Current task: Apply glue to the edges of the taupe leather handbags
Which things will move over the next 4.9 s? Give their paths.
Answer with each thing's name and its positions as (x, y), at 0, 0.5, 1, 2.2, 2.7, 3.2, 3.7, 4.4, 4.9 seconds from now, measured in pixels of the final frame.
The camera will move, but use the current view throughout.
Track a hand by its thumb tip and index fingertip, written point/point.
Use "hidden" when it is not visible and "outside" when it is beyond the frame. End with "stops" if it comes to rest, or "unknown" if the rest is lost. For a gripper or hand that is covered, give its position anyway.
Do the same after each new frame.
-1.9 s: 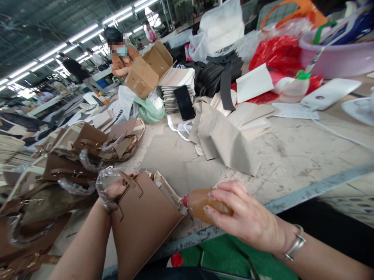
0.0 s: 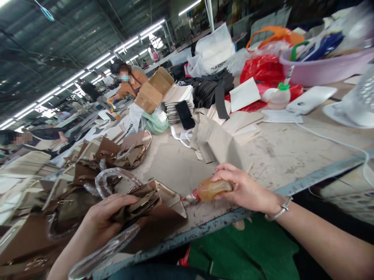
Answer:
taupe leather handbag: (149, 214) (151, 217) (152, 221) (153, 223) (154, 223) (155, 225) (154, 226) stops
amber glue bottle with red nozzle: (213, 189) (201, 188) (199, 189) (201, 189) (200, 188) (205, 194) (203, 190) (206, 190) (207, 197)
left hand: (126, 213)/(137, 204) (128, 223)/(144, 213) (129, 232)/(146, 223) (129, 238)/(147, 229) (131, 237)/(148, 229) (129, 242)/(148, 233) (129, 242)/(149, 233) (131, 243)/(150, 234) (133, 241)/(150, 233)
right hand: (217, 194)/(213, 184) (205, 191)/(200, 186) (204, 192)/(199, 188) (209, 193)/(201, 187) (206, 191)/(199, 185) (212, 199)/(204, 193) (211, 195)/(203, 190) (213, 196)/(204, 189) (219, 197)/(207, 197)

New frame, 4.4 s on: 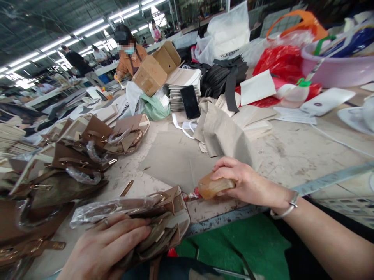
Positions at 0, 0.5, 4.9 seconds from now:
amber glue bottle with red nozzle: (214, 186) (215, 193) (203, 166)
right hand: (220, 192)/(213, 184) (228, 195)/(217, 193) (210, 187)/(212, 183)

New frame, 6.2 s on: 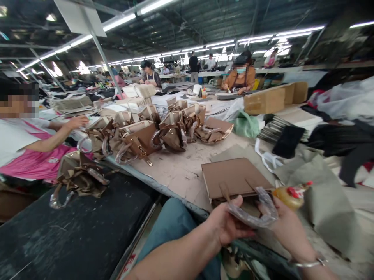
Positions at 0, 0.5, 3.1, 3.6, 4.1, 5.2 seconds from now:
taupe leather handbag: (237, 187) (237, 186) hidden (212, 166) (209, 169) (212, 171)
amber glue bottle with red nozzle: (289, 198) hidden (287, 197) (321, 213) (330, 222) (334, 226)
left hand: (238, 198)/(249, 209) (243, 208)/(245, 204) unknown
right hand: (257, 204)/(258, 206) (259, 213)/(255, 209) (272, 199)/(287, 191) (300, 221)/(314, 207) (308, 232)/(316, 217) (308, 234)/(317, 221)

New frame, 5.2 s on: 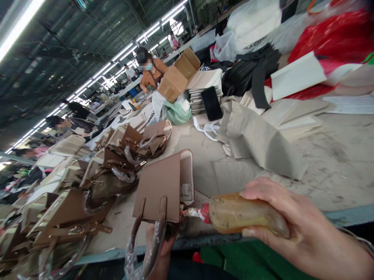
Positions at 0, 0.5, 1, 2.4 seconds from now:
amber glue bottle with red nozzle: (245, 215) (246, 218) (244, 218) (247, 207)
left hand: (159, 219)/(154, 206) (161, 220)/(160, 213) unknown
right hand: (246, 223)/(244, 201) (250, 225)/(244, 203) (252, 227)/(245, 206) (251, 216)/(245, 199)

